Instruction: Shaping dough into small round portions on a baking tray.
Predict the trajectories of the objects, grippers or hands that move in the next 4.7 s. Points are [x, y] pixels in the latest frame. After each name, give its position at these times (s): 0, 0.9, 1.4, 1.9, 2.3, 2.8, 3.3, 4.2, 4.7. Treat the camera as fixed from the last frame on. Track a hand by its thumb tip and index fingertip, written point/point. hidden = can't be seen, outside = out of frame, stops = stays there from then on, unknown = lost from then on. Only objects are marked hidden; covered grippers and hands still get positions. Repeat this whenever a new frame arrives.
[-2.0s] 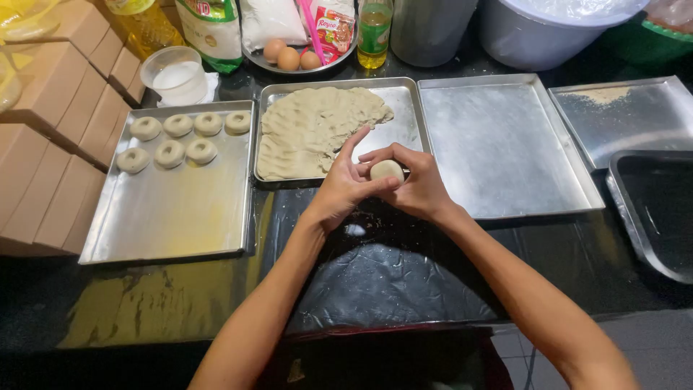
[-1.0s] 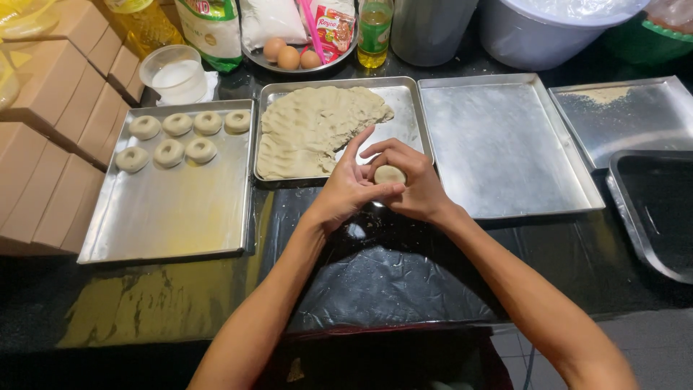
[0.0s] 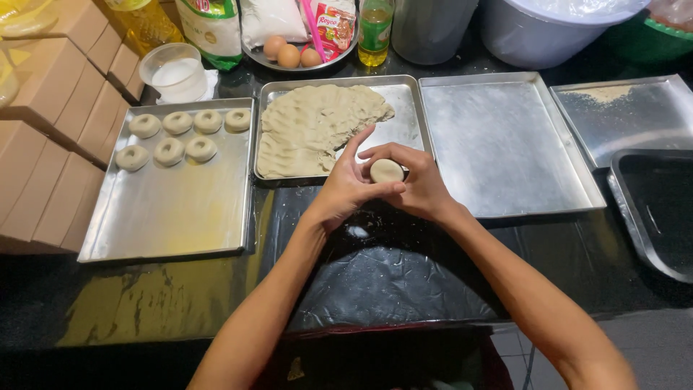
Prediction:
small round dough piece: [387, 171] [383, 176] [381, 166] stops
left hand: [397, 188]/[373, 125] [392, 172]/[372, 125] [394, 182]/[370, 126] [389, 177]/[366, 122] [364, 145]/[365, 123] [362, 146]/[366, 124] [369, 151]/[365, 129] [354, 137]/[367, 127] [390, 175]/[367, 128]
right hand: [372, 186]/[371, 164] [366, 190]/[361, 168] [367, 181]/[367, 153] [367, 187]/[362, 155] [362, 194]/[360, 153] [381, 155]/[365, 148] [382, 152]/[361, 152] [361, 188]/[362, 155] [368, 186]/[362, 160]

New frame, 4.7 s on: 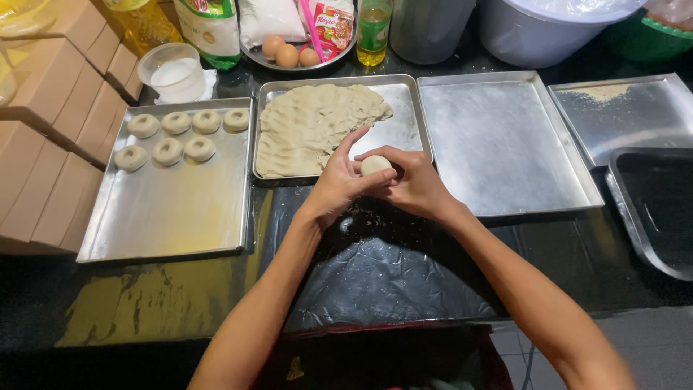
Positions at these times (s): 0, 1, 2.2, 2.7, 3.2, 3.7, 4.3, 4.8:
small round dough piece: [376, 167] [360, 187] [368, 195] stops
small clear tube cutter: hidden hidden hidden hidden hidden [397, 199] [390, 166] [389, 159]
left hand: [389, 175]/[366, 128] [339, 128]/[347, 122] [359, 189]/[356, 184] [361, 201]/[357, 185] [358, 194]/[355, 187] [356, 194]/[354, 188] [361, 198]/[364, 192] [360, 205]/[366, 193]
right hand: [367, 186]/[361, 160] [359, 190]/[357, 171] [381, 189]/[372, 182] [392, 189]/[379, 181] [396, 185]/[400, 181] [399, 207]/[401, 189] [388, 173]/[388, 156] [387, 164]/[386, 145]

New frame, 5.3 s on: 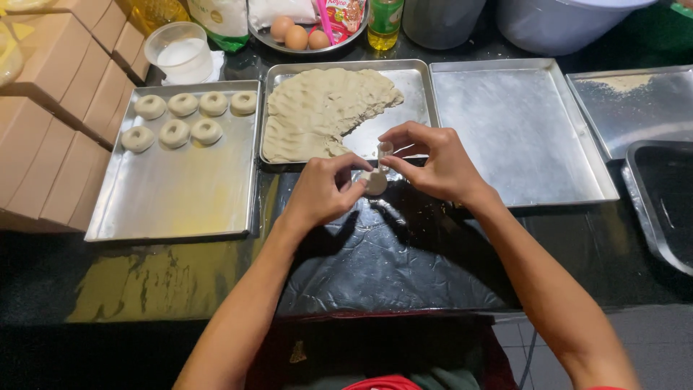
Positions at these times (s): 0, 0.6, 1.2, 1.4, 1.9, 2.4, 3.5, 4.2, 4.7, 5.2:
small clear tube cutter: [384, 154] [377, 163] [375, 168] stops
left hand: [363, 183]/[368, 172] [365, 161]/[362, 160] [372, 164]/[364, 165] [373, 166]/[364, 167] [375, 167]/[364, 170] [374, 169]/[364, 171] [352, 173]/[350, 168] [373, 202]/[366, 173] stops
right hand: [385, 162]/[382, 143] [380, 171]/[376, 153] [378, 173]/[373, 160] [378, 174]/[375, 162] [381, 174]/[376, 163] [381, 176]/[376, 163] [388, 176]/[368, 163] [369, 173]/[383, 164] [384, 176]/[366, 161] [374, 173]/[378, 162]

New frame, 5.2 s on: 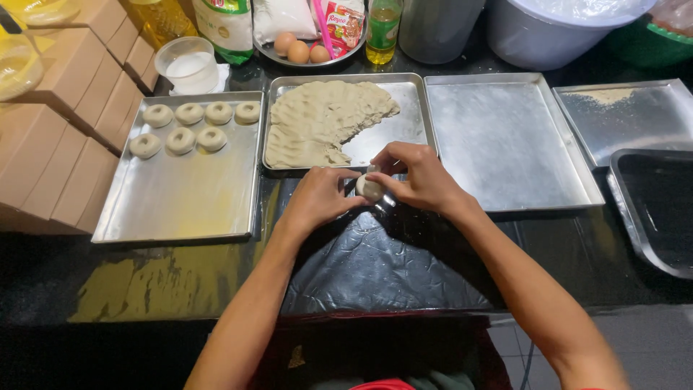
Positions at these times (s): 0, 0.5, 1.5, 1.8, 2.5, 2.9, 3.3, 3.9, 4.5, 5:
small round dough piece: [369, 187] [370, 189] [369, 188] [370, 187] [370, 186] [369, 187] [367, 188] [366, 187] [355, 170] [358, 166]
small clear tube cutter: [372, 174] [372, 177] [372, 176] [372, 176] [376, 169] [404, 191] hidden hidden hidden hidden
left hand: [367, 204]/[362, 177] [364, 202]/[356, 179] [367, 204]/[365, 177] [366, 204]/[365, 178] [368, 202]/[364, 175] [368, 208]/[364, 176] [352, 187]/[354, 170] [348, 175]/[348, 169] [325, 140]/[369, 158] [331, 142]/[369, 150]
right hand: [372, 178]/[376, 167] [377, 182]/[366, 165] [366, 181]/[373, 169] [366, 182]/[373, 171] [376, 168]/[384, 157] [395, 175]/[395, 169] [379, 187]/[383, 180] [363, 198]/[375, 191] [359, 194]/[361, 175] [354, 188]/[360, 169]

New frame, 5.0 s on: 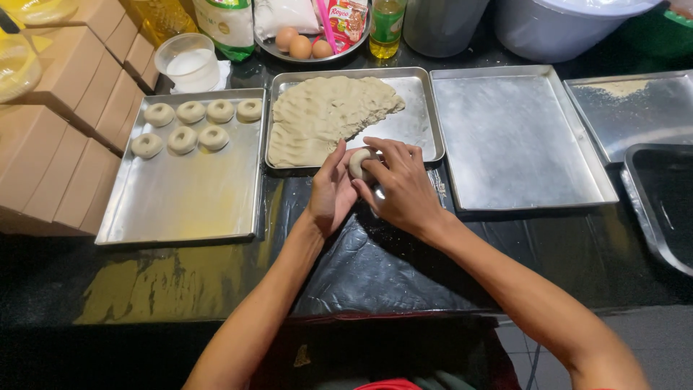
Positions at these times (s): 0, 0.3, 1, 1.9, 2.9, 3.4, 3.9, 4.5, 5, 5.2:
left hand: [336, 141]/[375, 149] [335, 143]/[372, 148] [338, 145]/[372, 145] [327, 139]/[365, 141] [324, 138]/[367, 141] [332, 141]/[362, 139] [344, 148]/[362, 138] [351, 148]/[368, 143] [377, 169]/[366, 138] [379, 175]/[370, 140]
right hand: [359, 187]/[365, 168] [358, 186]/[364, 167] [357, 188]/[364, 172] [376, 174]/[377, 153] [368, 183]/[366, 164] [373, 179]/[362, 143] [368, 185]/[357, 138] [369, 184]/[373, 150] [366, 191]/[368, 157] [365, 202]/[359, 156]

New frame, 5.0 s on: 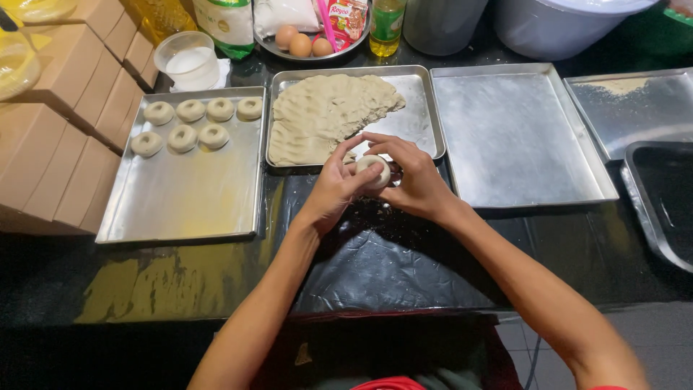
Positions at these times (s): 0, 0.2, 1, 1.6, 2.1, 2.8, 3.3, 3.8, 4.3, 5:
small round dough piece: [372, 172] [369, 173] [364, 162] [365, 163] [361, 162] [357, 159] [364, 163] [375, 162] [380, 161] [375, 170]
left hand: [376, 167]/[366, 135] [379, 172]/[369, 138] [337, 141]/[364, 133] [349, 144]/[374, 139] [350, 146]/[368, 138] [370, 161]/[364, 132] [347, 145]/[361, 134] [356, 149]/[359, 135] [362, 155]/[365, 143] [360, 153]/[372, 150]
right hand: [366, 189]/[368, 155] [365, 200]/[359, 154] [362, 186]/[370, 166] [357, 180]/[370, 168] [363, 185]/[371, 173] [375, 184]/[375, 145] [372, 176]/[372, 143] [376, 161]/[379, 149] [386, 160]/[380, 151] [382, 165]/[376, 152]

